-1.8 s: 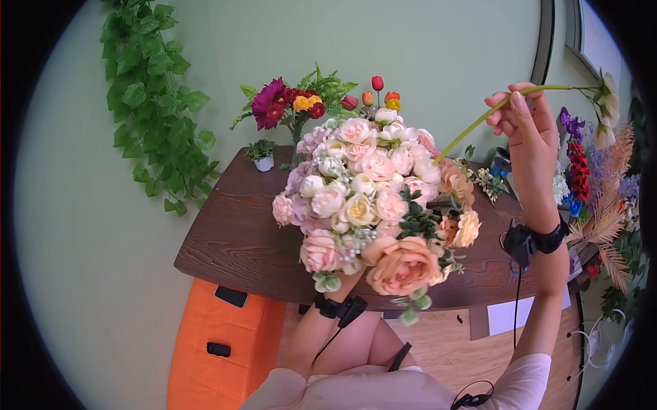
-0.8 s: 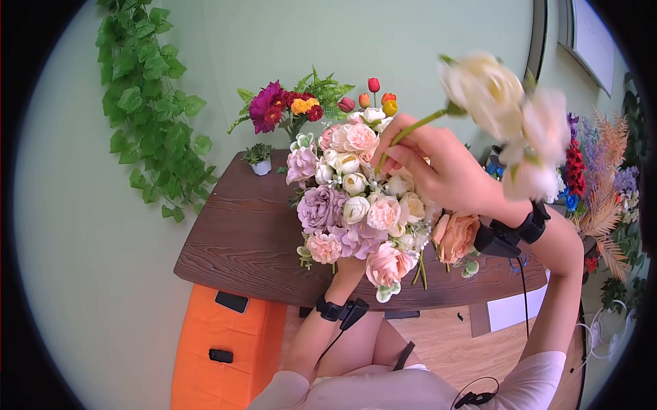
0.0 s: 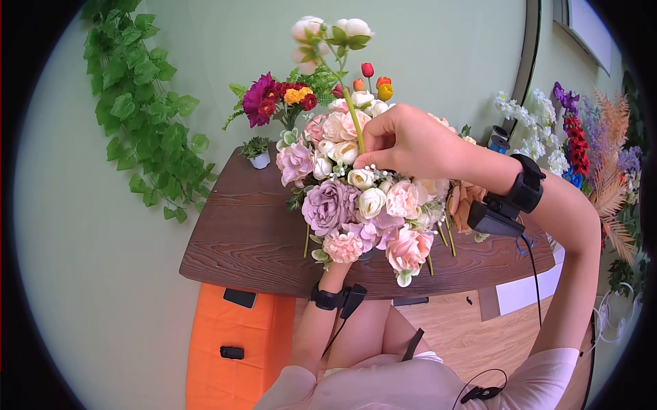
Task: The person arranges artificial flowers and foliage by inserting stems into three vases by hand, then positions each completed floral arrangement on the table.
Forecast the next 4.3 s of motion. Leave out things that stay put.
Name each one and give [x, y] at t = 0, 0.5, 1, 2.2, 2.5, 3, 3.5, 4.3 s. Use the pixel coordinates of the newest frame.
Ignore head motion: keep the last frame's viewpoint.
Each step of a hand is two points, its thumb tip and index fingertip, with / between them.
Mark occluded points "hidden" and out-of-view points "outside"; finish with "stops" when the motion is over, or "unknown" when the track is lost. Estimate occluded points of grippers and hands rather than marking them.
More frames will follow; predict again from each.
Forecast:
blush and cream rose sprig: [342, 82] [314, 99] [364, 83] [371, 89] [387, 87] [379, 87] [386, 92] [397, 85]
right hand: [363, 163]/[382, 160] [364, 164]/[380, 164] [367, 159]/[392, 162] [394, 144]/[378, 147] [398, 146]/[379, 150] [379, 156]/[387, 152] [386, 164]/[391, 159] [378, 119]/[402, 136]

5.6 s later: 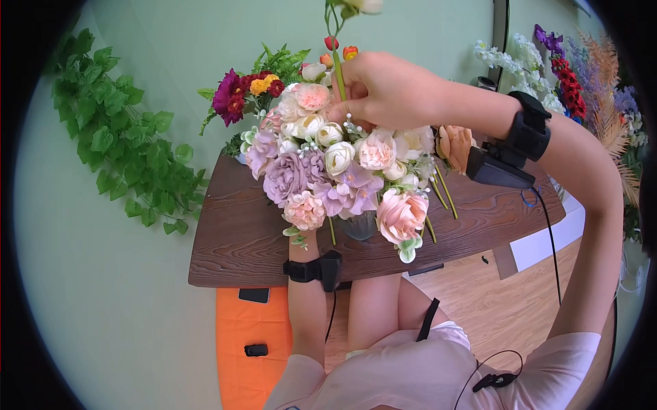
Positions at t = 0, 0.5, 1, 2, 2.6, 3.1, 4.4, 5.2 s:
blush and cream rose sprig: [336, 51] [336, 49] [307, 99] [281, 115] [321, 95] [337, 108] [330, 129] [324, 131]
left hand: [373, 227]/[370, 207] [373, 223]/[369, 204] [372, 219]/[368, 200] [367, 214]/[364, 194] [367, 210]/[364, 191] [353, 217]/[349, 198] [360, 205]/[357, 186] [357, 208]/[354, 189]
right hand: [338, 113]/[355, 108] [335, 108]/[357, 116] [334, 123]/[348, 127] [301, 121]/[253, 104] [324, 110]/[340, 89] [354, 121]/[328, 98] [345, 148]/[330, 129] [346, 145]/[337, 138]

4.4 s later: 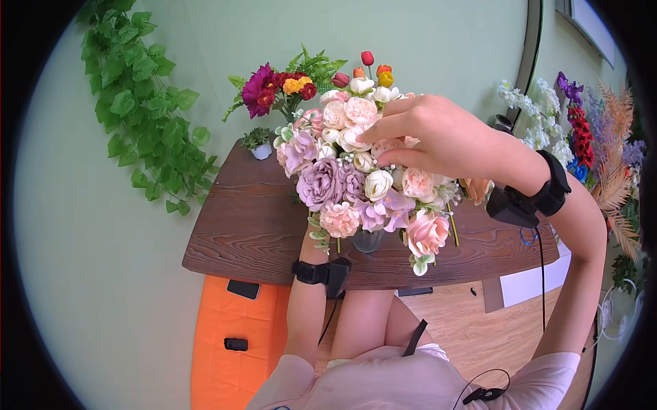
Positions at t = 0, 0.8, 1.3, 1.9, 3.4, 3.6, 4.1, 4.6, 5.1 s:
long stem with small pale buds: hidden hidden hidden hidden hidden hidden [453, 108] [498, 145] [488, 131]
left hand: [373, 218]/[372, 200] [370, 221]/[369, 202] [345, 235]/[344, 217] [335, 239]/[332, 221] [352, 215]/[350, 198] [358, 209]/[357, 192] [371, 209]/[370, 192] [344, 232]/[342, 215] [332, 241]/[330, 224]
right hand: [386, 162]/[374, 142] [389, 159]/[381, 151] [476, 103]/[457, 87] [453, 200]/[454, 196] [483, 199]/[485, 187] [470, 165]/[472, 152] [473, 172]/[471, 166] [483, 163]/[476, 156] [483, 148]/[476, 148]

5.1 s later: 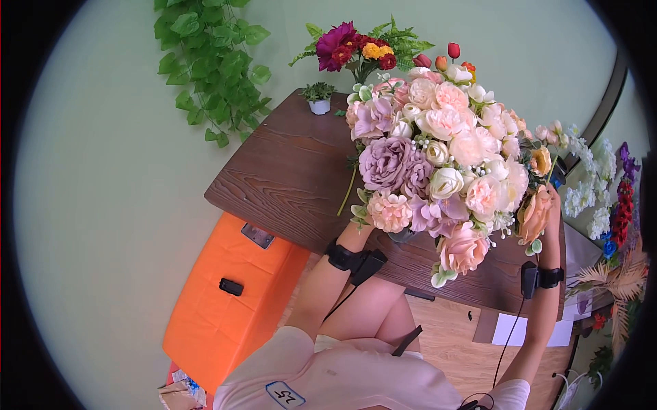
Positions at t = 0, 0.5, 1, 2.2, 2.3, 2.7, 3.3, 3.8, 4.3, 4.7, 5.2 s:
large pastel bouquet in glass vase: [449, 162] [449, 161] [457, 173] stops
long stem with small pale buds: [551, 169] [571, 123] [596, 118] [505, 107] [506, 108] [512, 110] [513, 78] [506, 85] [500, 86] [500, 96] [523, 71]
left hand: [369, 220]/[371, 201] [366, 223]/[369, 205] [365, 197]/[367, 170] [456, 144]/[460, 130] [455, 144]/[457, 131] [447, 145]/[449, 131] [444, 140]/[472, 94] [467, 133]/[477, 84] [468, 139]/[473, 102] [473, 142]/[475, 110] [456, 151]/[464, 96]
right hand: [542, 184]/[535, 180] [565, 141]/[549, 141] [591, 130]/[572, 113] [500, 140]/[502, 144] [502, 138]/[504, 144] [507, 137]/[508, 145] [498, 98]/[498, 95] [494, 108]/[498, 110] [492, 109]/[493, 104] [490, 117]/[493, 119] [528, 80]/[515, 93]

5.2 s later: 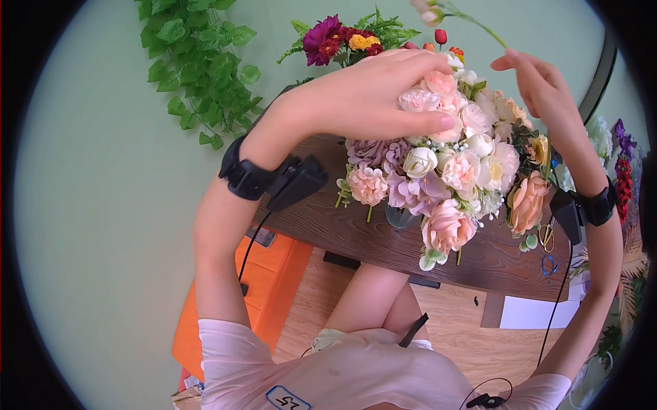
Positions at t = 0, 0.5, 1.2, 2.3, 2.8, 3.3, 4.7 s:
large pastel bouquet in glass vase: [447, 156] [447, 156] [442, 151] [427, 165] [418, 161] [412, 155] [413, 154]
long stem with small pale buds: [505, 47] [602, 122] [576, 160] [522, 156] hidden hidden [601, 114]
left hand: [441, 129]/[446, 75] [353, 178]/[345, 140] [410, 214]/[405, 192] [373, 230]/[381, 214] [388, 222]/[393, 207] [390, 213]/[393, 199] [381, 218]/[386, 206]
right hand: [510, 55]/[500, 70] [603, 126]/[588, 115] [572, 171]/[563, 160] [480, 187]/[473, 176] [462, 198]/[456, 186] [471, 194]/[466, 181] [635, 134]/[622, 107]

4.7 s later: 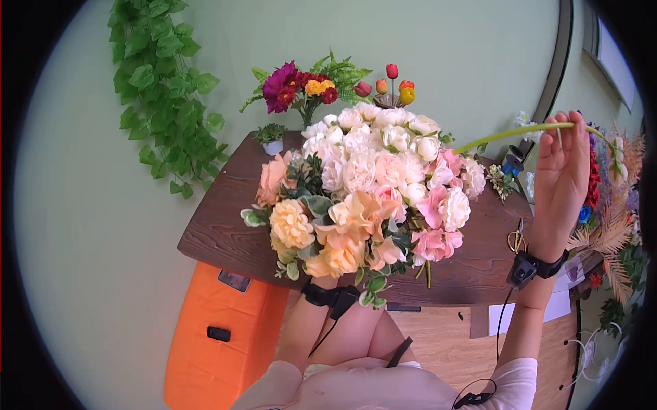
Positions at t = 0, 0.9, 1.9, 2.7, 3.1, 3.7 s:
large pastel bouquet in glass vase: [368, 197] [383, 207] [392, 195] [399, 198] stops
long stem with small pale buds: [544, 126] [514, 70] [531, 103] [496, 162] [475, 160] [472, 154]
left hand: [347, 256]/[351, 245] [360, 268]/[363, 259] [371, 261]/[375, 253] [377, 232]/[377, 225] [381, 223]/[378, 217] [384, 224]/[379, 215]
right hand: [583, 134]/[567, 112] [508, 70]/[484, 64] [530, 103]/[511, 96] [509, 163]/[501, 156] [502, 158]/[492, 154] [473, 157]/[463, 151]

